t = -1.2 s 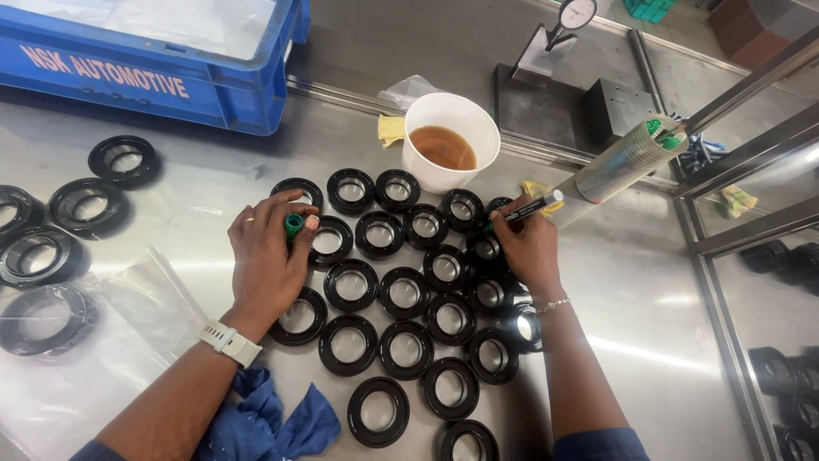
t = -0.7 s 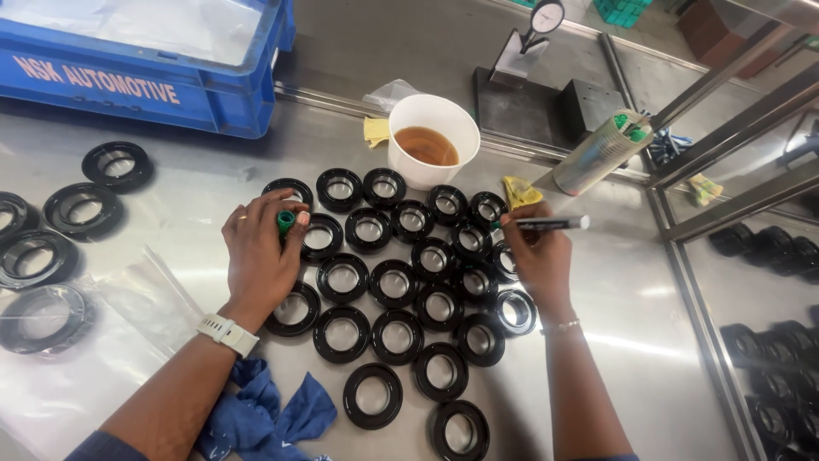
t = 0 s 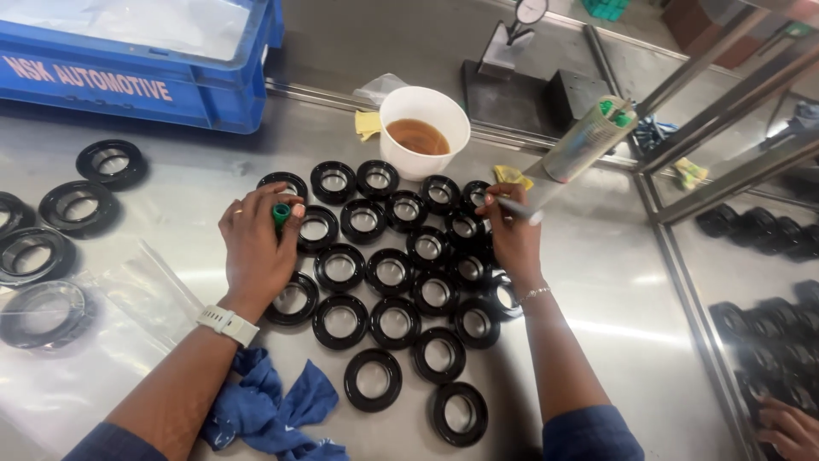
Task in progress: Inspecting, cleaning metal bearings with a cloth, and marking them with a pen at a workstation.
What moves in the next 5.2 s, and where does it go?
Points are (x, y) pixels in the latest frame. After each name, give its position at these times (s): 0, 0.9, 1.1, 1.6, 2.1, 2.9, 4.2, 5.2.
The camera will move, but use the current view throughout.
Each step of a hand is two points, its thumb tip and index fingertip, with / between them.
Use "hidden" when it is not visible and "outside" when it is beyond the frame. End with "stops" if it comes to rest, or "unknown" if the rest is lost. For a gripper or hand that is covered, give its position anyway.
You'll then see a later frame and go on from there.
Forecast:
black marker pen with white end: (514, 207) (530, 199) (512, 191) (515, 189) (570, 262) (516, 291) (513, 324) (525, 315)
right hand: (486, 198)/(491, 196) (501, 196)/(500, 195) (483, 194)/(487, 199) (486, 194)/(487, 197) (528, 264)/(536, 264) (481, 294)/(491, 293) (467, 325)/(476, 322) (474, 320)/(484, 314)

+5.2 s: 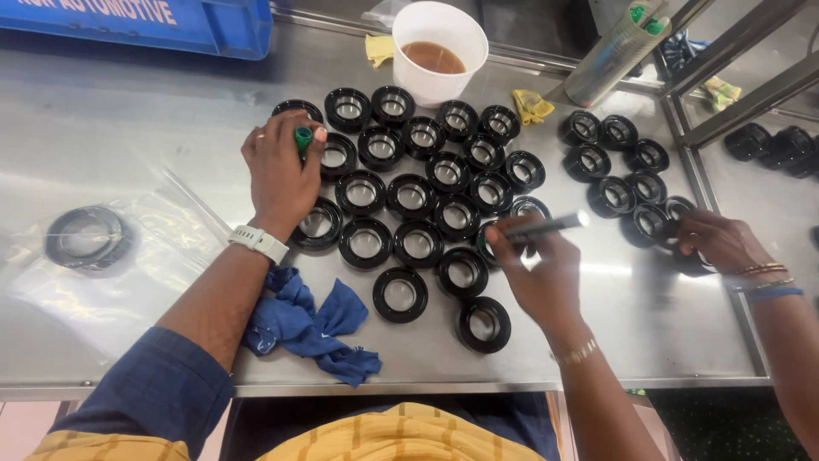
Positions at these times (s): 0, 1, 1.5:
black marker pen with white end: (537, 229) (489, 128) (468, 130)
right hand: (487, 235)/(497, 230) (455, 139)/(464, 137) (445, 138)/(454, 136)

